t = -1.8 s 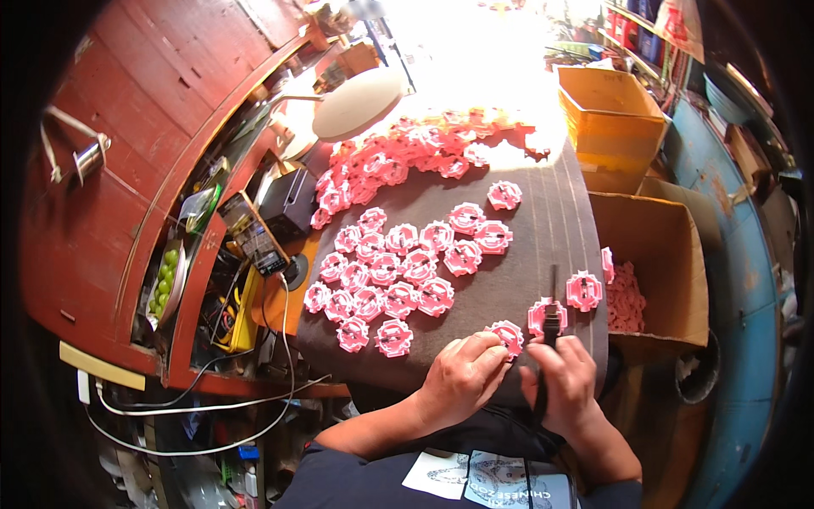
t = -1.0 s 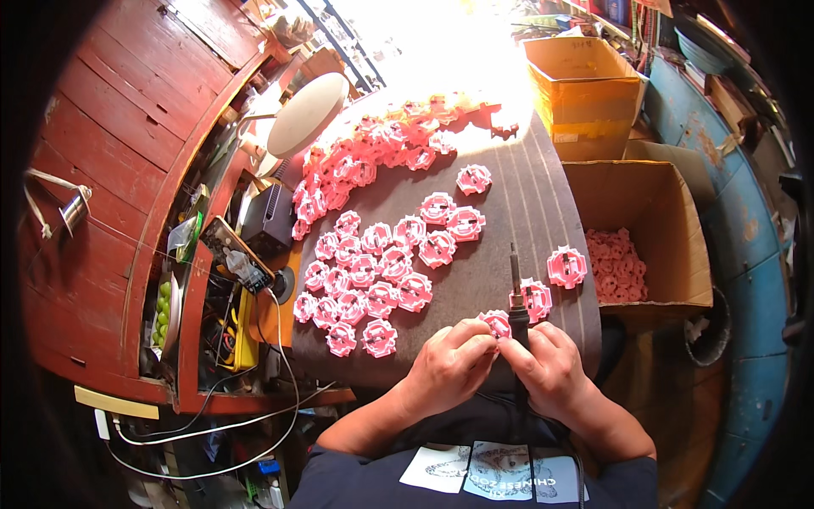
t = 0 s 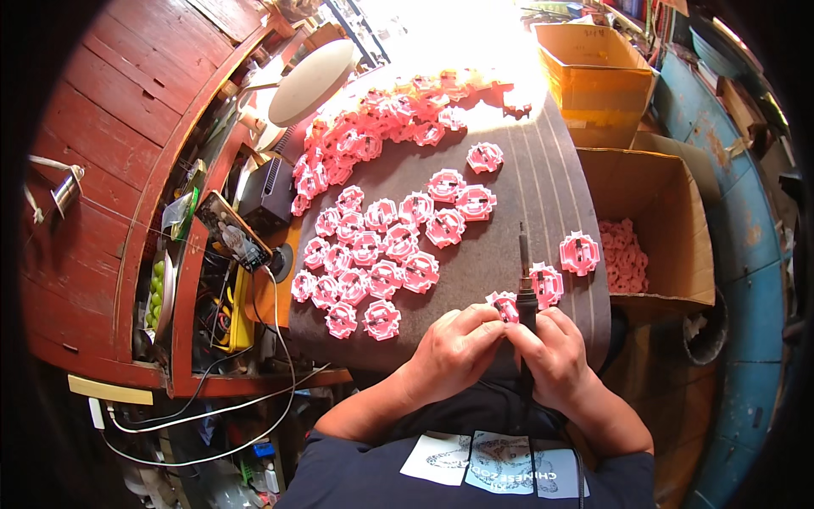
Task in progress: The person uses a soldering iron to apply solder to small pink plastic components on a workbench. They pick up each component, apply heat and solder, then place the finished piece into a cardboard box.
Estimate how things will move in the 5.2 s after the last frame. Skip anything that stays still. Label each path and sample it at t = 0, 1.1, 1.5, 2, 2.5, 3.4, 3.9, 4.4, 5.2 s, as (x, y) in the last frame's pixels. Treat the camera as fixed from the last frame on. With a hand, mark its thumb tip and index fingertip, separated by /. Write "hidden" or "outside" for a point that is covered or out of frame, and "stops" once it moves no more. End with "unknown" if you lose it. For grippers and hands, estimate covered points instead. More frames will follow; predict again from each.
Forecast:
black soldering iron: (527, 303) (536, 321) (530, 302) (559, 354) (550, 369) (562, 362) (565, 310) (538, 276) (533, 275)
left hand: (492, 341)/(506, 325) (504, 328)/(509, 317) stops
right hand: (515, 350)/(503, 323) (512, 355)/(513, 338) (509, 346)/(508, 325) (546, 393)/(558, 359) (545, 396)/(548, 378) (556, 391)/(563, 369) (540, 350)/(541, 329) (515, 335)/(518, 294) (515, 332)/(516, 294)

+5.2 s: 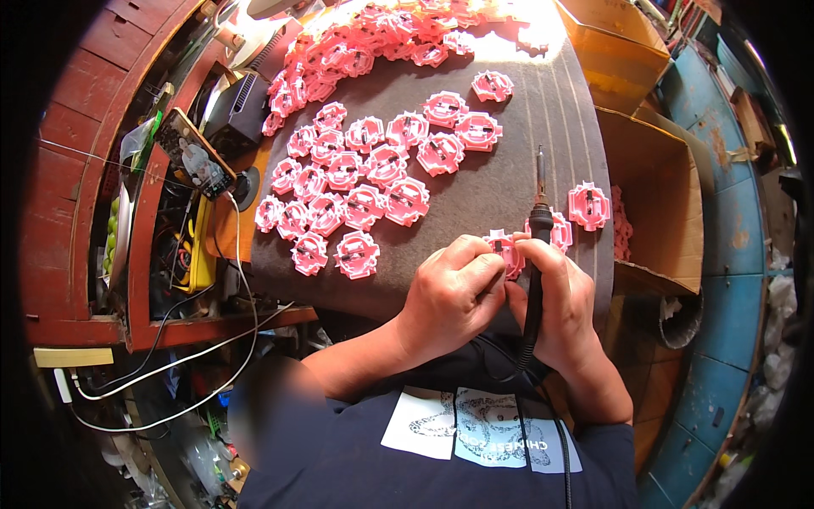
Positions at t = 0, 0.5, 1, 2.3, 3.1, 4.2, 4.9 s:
black soldering iron: (541, 221) (540, 222) (574, 203) (525, 230) (534, 268) (530, 332) (550, 263)
pink plastic component: (588, 206) (588, 206) (602, 196) stops
pink plastic component: (555, 232) (555, 232) (571, 222) (565, 223) stops
pink plastic component: (505, 253) (500, 257) (518, 231) stops
pink plastic component: (406, 201) (406, 201) (457, 228) (483, 255) stops
left hand: (500, 280)/(502, 269) (475, 264)/(477, 243) (457, 262)/(459, 246) (478, 283)/(488, 271) (476, 282)/(479, 272) stops
right hand: (510, 283)/(521, 240) (510, 282)/(517, 242) (537, 260)/(544, 223) (499, 284)/(505, 258) (500, 336)/(515, 289) (517, 372)/(523, 343) (523, 306)/(525, 278)

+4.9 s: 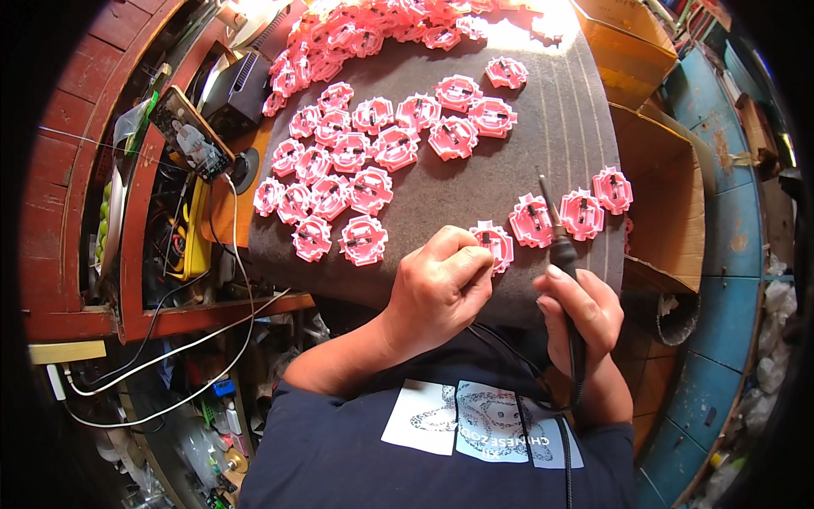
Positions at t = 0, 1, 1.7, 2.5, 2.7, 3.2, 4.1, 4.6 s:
black soldering iron: (563, 255) (514, 209) (517, 208) (532, 212) (528, 221) (528, 215) (532, 244) (549, 304)
pink plastic component: (491, 246) (492, 246) (485, 249) (538, 208) stops
pink plastic component: (362, 239) (362, 239) (363, 239) (491, 238) stops
left hand: (488, 271)/(489, 262) (485, 269)/(494, 256) (377, 271)/(372, 249) (499, 268)/(491, 253) (486, 273)/(491, 256) (488, 268)/(503, 248) (488, 260)/(492, 247) (490, 260)/(493, 249)
right hand: (534, 298)/(540, 269) (496, 278)/(495, 226) (498, 275)/(496, 228) (516, 258)/(512, 233) (518, 269)/(507, 243) (509, 267)/(508, 235) (492, 298)/(507, 266) (540, 336)/(550, 311)

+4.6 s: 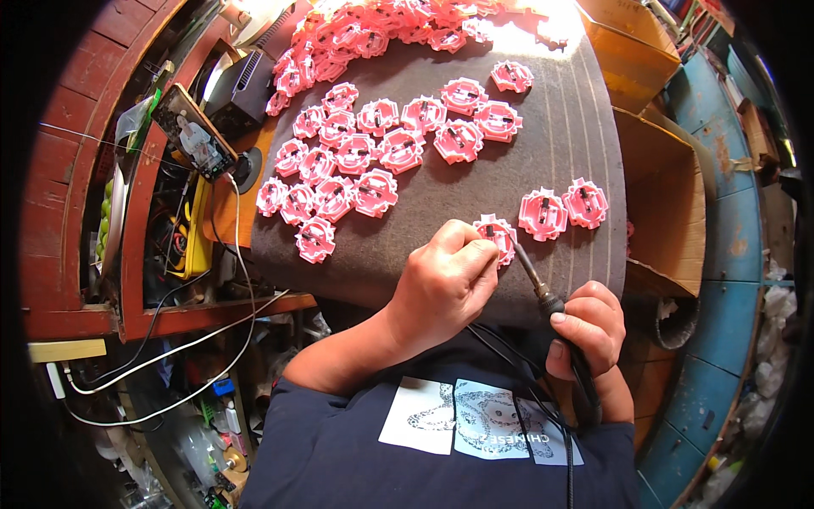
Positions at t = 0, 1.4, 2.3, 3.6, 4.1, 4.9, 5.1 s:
black soldering iron: (552, 308) (569, 246) (520, 199) (542, 214) (544, 216) (533, 213) (533, 210)
pink plastic component: (493, 239) (494, 240) (496, 239) (557, 201) stops
pink plastic component: (458, 140) (458, 140) (458, 140) (498, 233) (499, 235) stops
right hand: (543, 340)/(553, 315) (540, 289)/(546, 264) (506, 269)/(505, 217) (509, 265)/(520, 238) stops

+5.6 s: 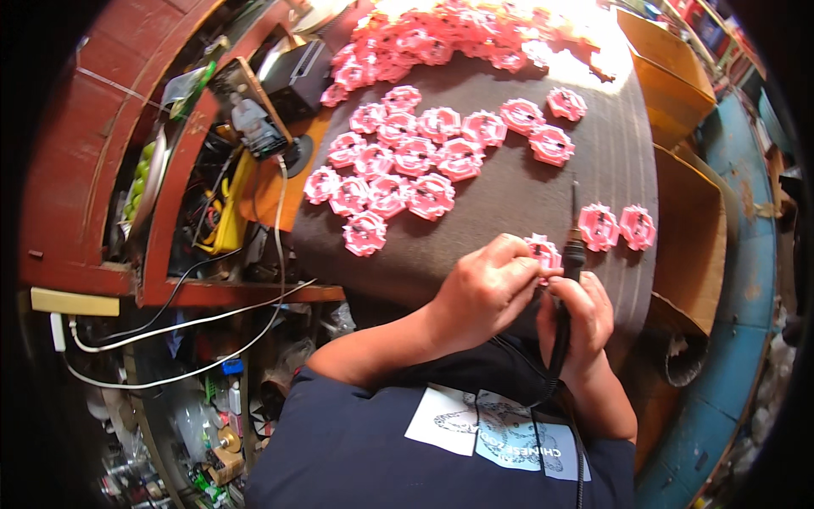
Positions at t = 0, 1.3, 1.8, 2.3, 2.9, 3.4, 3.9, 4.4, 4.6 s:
black soldering iron: (574, 255) (574, 334) (573, 337) (565, 341) (595, 329) (601, 237) (578, 221) (575, 219) (594, 206)
pink plastic component: (541, 256) (538, 259) (538, 258) (538, 258) (537, 258) (538, 258) (539, 259) (540, 257) (554, 238)
right hand: (542, 298)/(553, 278) (570, 368)/(569, 347) (565, 373)/(564, 351) (542, 383)/(553, 355) (582, 366)/(592, 340) (548, 297)/(569, 258) (533, 288)/(552, 241) (534, 282)/(549, 238) (553, 262)/(568, 220)

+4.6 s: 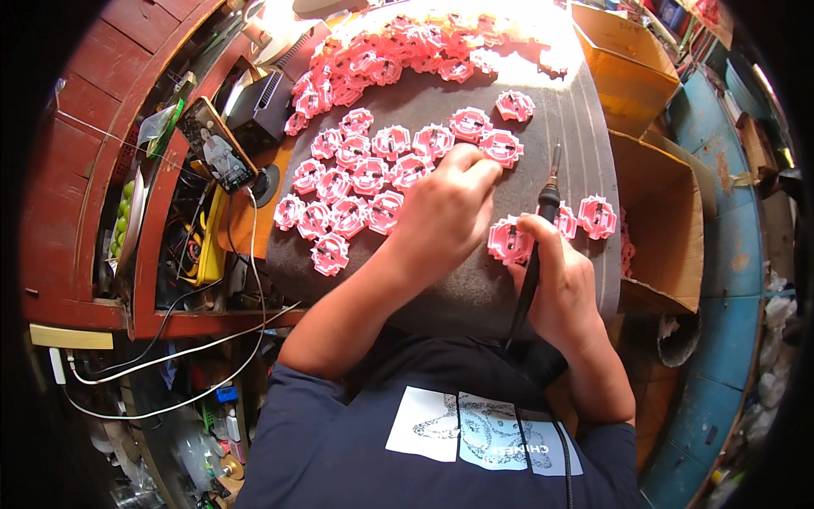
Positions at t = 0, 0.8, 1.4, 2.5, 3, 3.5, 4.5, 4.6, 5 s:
black soldering iron: (548, 202) (561, 213) (552, 215) (553, 235) (573, 281) (552, 321) (568, 315) (576, 306) (567, 230)
pink plastic component: (510, 239) (590, 195) stops
pink plastic component: (501, 148) (511, 234) (509, 244) stops
left hand: (486, 193)/(495, 172) (484, 258)/(515, 231) (504, 270)/(518, 239) (509, 265)/(516, 254) (509, 268)/(510, 263) stops
right hand: (514, 262)/(522, 220) (518, 276)/(529, 234) (525, 268)/(523, 241) (518, 282)/(521, 261) (560, 353)/(576, 293) (545, 350)/(555, 328) (561, 348)/(573, 323) (559, 335)/(577, 313) (541, 278)/(547, 247)

